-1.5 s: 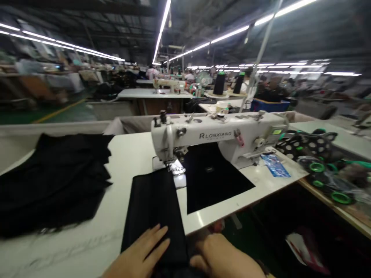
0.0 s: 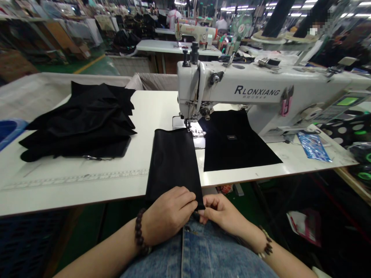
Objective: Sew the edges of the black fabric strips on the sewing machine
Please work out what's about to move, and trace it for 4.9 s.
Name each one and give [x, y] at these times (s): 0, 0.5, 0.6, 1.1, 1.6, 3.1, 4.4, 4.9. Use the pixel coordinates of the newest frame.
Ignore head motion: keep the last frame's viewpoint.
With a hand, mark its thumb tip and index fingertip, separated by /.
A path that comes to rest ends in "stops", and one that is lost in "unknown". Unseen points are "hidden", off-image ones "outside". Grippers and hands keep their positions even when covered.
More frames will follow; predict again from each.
black fabric piece: [174, 166] [172, 165] [172, 163] [167, 151] [170, 132] [166, 106] [154, 78] hidden
black fabric piece with small label: [235, 144] [235, 144] [235, 144] [235, 144] [235, 144] [235, 144] [241, 160] [245, 162]
left hand: [195, 208]/[196, 209] [195, 209]/[195, 211] [193, 209]/[195, 210] [192, 195]/[193, 199] [189, 167]/[189, 170] [183, 135]/[184, 135] [183, 153]/[197, 149] [217, 160]/[229, 165]
right hand: [195, 211]/[204, 217] [206, 213]/[201, 206] [207, 212]/[199, 209] [203, 195]/[202, 203] [194, 166]/[197, 171] [190, 140]/[188, 138] [221, 183]/[214, 172] unknown

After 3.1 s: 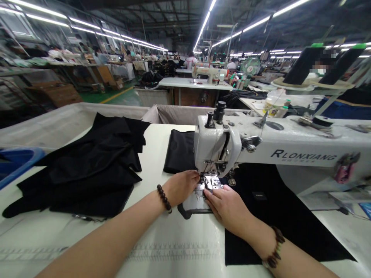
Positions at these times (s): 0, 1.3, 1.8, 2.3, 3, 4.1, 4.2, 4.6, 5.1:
black fabric piece: [181, 153] [173, 125] hidden hidden hidden hidden hidden hidden hidden
black fabric piece with small label: [272, 212] [282, 241] [301, 268] hidden outside hidden hidden [178, 246] [181, 245]
left hand: [197, 186]/[199, 183] [198, 225]/[217, 219] outside unknown
right hand: [207, 198]/[204, 192] outside/[246, 271] unknown

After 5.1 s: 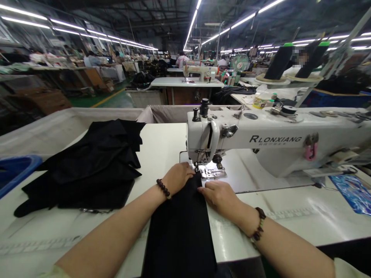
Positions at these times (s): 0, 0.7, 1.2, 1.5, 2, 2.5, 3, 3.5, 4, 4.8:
black fabric piece with small label: [181, 228] [183, 227] [183, 215] [184, 227] [185, 247] [184, 249] [186, 251] [181, 216] [180, 182] [178, 158]
left hand: [193, 174]/[196, 176] [193, 172]/[196, 174] outside/[205, 241] outside/[195, 273] outside outside outside outside [201, 222]/[198, 226] [192, 186]/[197, 182]
right hand: [203, 191]/[200, 193] [203, 188]/[200, 189] [218, 229]/[211, 231] outside outside outside outside outside [206, 221]/[212, 230] [201, 184]/[202, 185]

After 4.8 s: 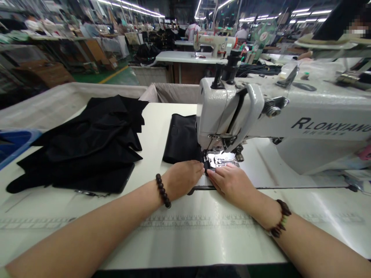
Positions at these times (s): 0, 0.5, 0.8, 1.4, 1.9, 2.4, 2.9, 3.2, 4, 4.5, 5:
black fabric piece with small label: [183, 142] [182, 132] [182, 132] [182, 132] [183, 123] stops
black fabric piece: [84, 147] [84, 147] [84, 147] [84, 147] [84, 147] [85, 145] [1, 125] [154, 237] [158, 250] [154, 256] [153, 253]
left hand: [199, 175]/[204, 171] [197, 164]/[203, 161] [197, 165]/[202, 160] [197, 166]/[197, 162] [173, 166]/[176, 147] [81, 155]/[78, 151] outside [104, 236]/[131, 232] outside/[146, 251] outside/[134, 250] outside/[116, 259]

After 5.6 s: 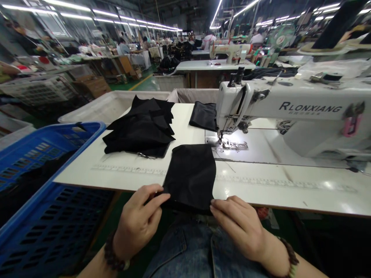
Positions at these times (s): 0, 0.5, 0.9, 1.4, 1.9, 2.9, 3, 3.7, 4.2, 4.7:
black fabric piece: [191, 177] [191, 187] [198, 177] [192, 137] [217, 186] [206, 187] [207, 185] [210, 173] stops
left hand: [157, 203]/[170, 197] [190, 154]/[191, 147] [190, 142]/[188, 137] unknown
right hand: [224, 219]/[210, 214] [227, 232]/[210, 226] [234, 222]/[220, 216] [234, 187]/[228, 184] [224, 158]/[214, 138] [231, 172]/[216, 164] [233, 171]/[217, 162] [224, 162]/[220, 163] [224, 161]/[220, 160] [226, 162]/[219, 160]

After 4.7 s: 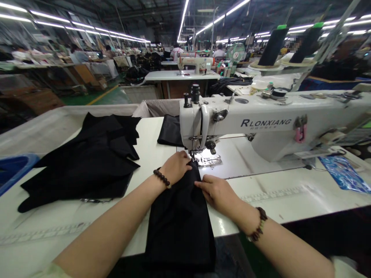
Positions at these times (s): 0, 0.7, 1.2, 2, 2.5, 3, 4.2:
black fabric piece: [180, 216] [184, 214] [184, 217] [185, 214] [184, 219] [184, 217] [191, 220]
left hand: [192, 168]/[192, 164] outside/[198, 271] outside outside outside outside/[214, 269] [167, 204]/[173, 198]
right hand: [201, 186]/[194, 183] [217, 262]/outside outside outside outside outside outside

